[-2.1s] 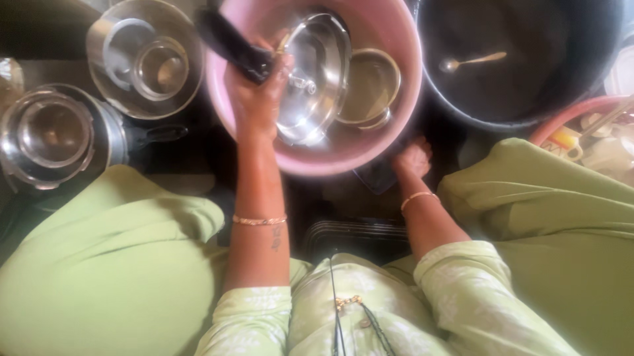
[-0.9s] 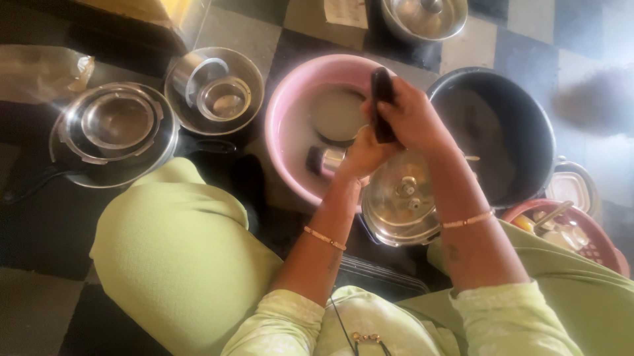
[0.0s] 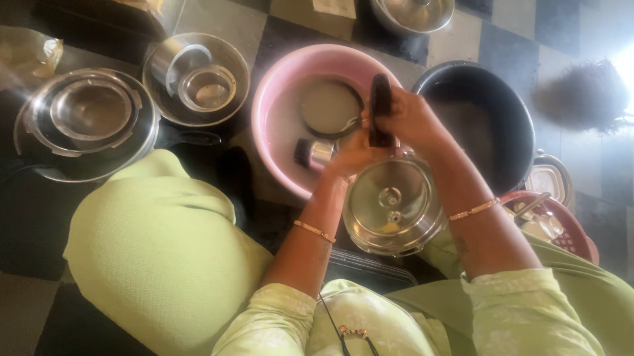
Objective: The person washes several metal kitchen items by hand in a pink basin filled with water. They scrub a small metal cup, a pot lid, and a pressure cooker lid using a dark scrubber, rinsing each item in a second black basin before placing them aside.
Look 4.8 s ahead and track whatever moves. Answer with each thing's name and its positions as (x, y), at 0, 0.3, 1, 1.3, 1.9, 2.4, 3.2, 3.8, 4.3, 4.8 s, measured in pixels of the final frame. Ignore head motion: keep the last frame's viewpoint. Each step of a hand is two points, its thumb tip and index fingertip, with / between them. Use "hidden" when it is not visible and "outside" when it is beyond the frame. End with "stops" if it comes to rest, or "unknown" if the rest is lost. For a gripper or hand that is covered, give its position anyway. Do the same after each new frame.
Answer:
steel pressure cooker lid with black handle: (391, 201) (397, 210) (397, 211) (394, 213) (388, 211) (370, 196) (274, 56) (249, 38) (242, 35) (249, 47)
left hand: (397, 153)/(398, 141) (405, 159)/(406, 148) (405, 156)/(409, 148) (410, 164)/(409, 156) (400, 166)/(404, 159) (402, 156)/(393, 142) (314, 91)/(325, 81) (310, 80)/(309, 68) (294, 80)/(301, 73) (295, 80)/(303, 73)
right hand: (374, 120)/(368, 105) (388, 87)/(386, 105) (403, 102)/(395, 100) (408, 89)/(410, 104) (389, 123)/(387, 118) (413, 84)/(400, 74) (380, 133)/(365, 124) (354, 215)/(359, 207) (341, 212)/(346, 205) (389, 195)/(384, 200)

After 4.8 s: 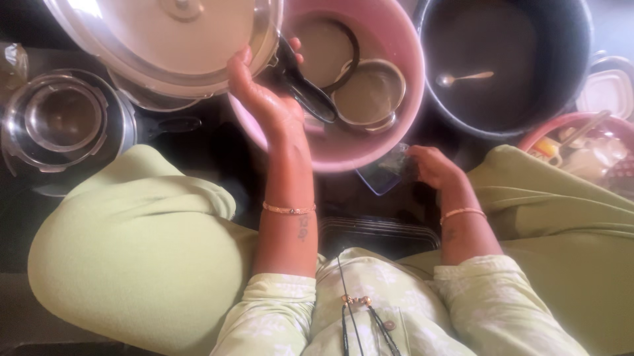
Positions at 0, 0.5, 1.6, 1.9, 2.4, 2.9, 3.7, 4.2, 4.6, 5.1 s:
steel pressure cooker lid with black handle: (173, 20) (203, 21) (210, 24) (206, 26) (209, 21) (219, 25) (226, 37) (230, 43) (228, 29) (228, 15)
dark green scrubber pad: (395, 158) (387, 124) (353, 97) (321, 106) (317, 102) (314, 100) (319, 110) (307, 103) (317, 106) (319, 106)
left hand: (242, 49)/(257, 34) (270, 55)/(280, 41) (280, 59)/(289, 48) (273, 57)/(286, 47) (282, 59)/(296, 51) (285, 63)/(298, 53) (283, 73)/(297, 59) (281, 76)/(292, 60) (286, 71)/(299, 57) (286, 67)/(293, 55)
right hand: (405, 149)/(400, 155) (390, 127)/(397, 104) (340, 105)/(353, 88) (335, 121)/(319, 93) (331, 109)/(317, 95) (328, 105)/(317, 91) (334, 121)/(326, 115) (323, 115)/(313, 107) (333, 115)/(323, 107) (325, 115)/(320, 102)

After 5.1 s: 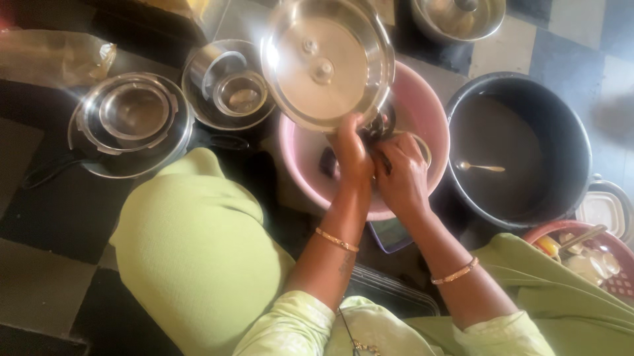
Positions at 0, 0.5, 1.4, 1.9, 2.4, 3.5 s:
steel pressure cooker lid with black handle: (325, 67) (314, 71) (310, 78) (309, 81) (310, 84) (294, 59)
dark green scrubber pad: (375, 151) (366, 144) (366, 141) (366, 143) (366, 144) (378, 169)
left hand: (357, 116)/(364, 108) (349, 116)/(358, 106) (345, 119)/(358, 109) (345, 120)/(358, 111) (345, 123)/(361, 115) (338, 103)/(333, 92)
right hand: (379, 160)/(377, 149) (379, 161)/(373, 148) (377, 157)/(371, 144) (379, 160)/(370, 148) (377, 162)/(370, 148) (383, 174)/(374, 158)

